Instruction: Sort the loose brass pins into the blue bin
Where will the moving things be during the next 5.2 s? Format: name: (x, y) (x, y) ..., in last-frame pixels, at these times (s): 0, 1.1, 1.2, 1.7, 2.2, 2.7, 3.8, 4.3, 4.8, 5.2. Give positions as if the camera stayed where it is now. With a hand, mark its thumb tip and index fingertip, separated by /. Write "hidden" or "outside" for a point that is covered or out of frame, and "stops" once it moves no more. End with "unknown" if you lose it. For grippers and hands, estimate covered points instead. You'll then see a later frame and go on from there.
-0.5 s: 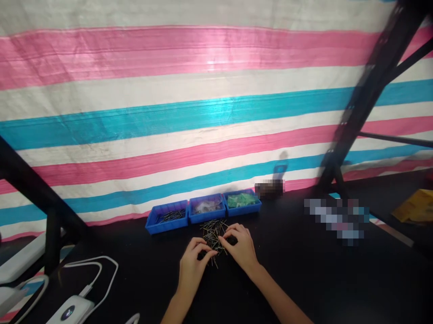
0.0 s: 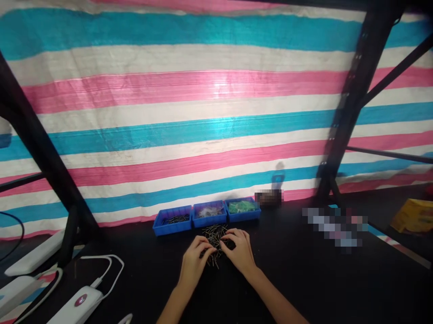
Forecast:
black smartphone: (268, 198) (268, 198) (268, 198) (268, 198) (268, 198) (268, 198) (268, 198) (269, 198) (270, 199) (275, 212)
left hand: (213, 248)/(215, 251) (240, 307)/(236, 307) (244, 309)/(236, 308) (238, 277)/(241, 277) (238, 279)/(244, 282) (236, 278)/(241, 281) (237, 278)/(241, 281) (236, 277)/(241, 281) (235, 275)/(239, 280) (237, 279)/(241, 283)
right hand: (224, 241)/(222, 240) (290, 235)/(286, 228) (287, 225)/(285, 217) (271, 210)/(272, 206) (268, 210)/(272, 207) (265, 209)/(271, 206) (270, 206)/(273, 199) (275, 199)/(281, 195) (274, 191)/(284, 190) (279, 205)/(289, 200)

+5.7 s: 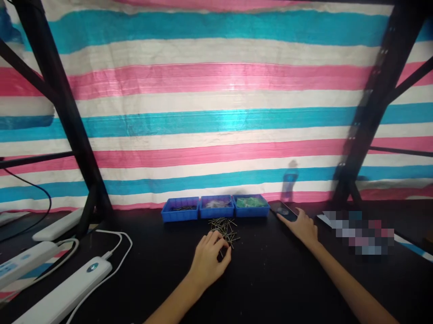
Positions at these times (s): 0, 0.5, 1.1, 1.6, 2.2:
left hand: (228, 249)/(228, 252) (230, 257)/(223, 251) (226, 244)/(228, 242) (229, 242)/(230, 242) (229, 240)/(229, 239)
right hand: (280, 214)/(297, 209) (258, 225)/(257, 215) (230, 236)/(228, 237) (233, 237)/(229, 237) (229, 244)/(229, 248)

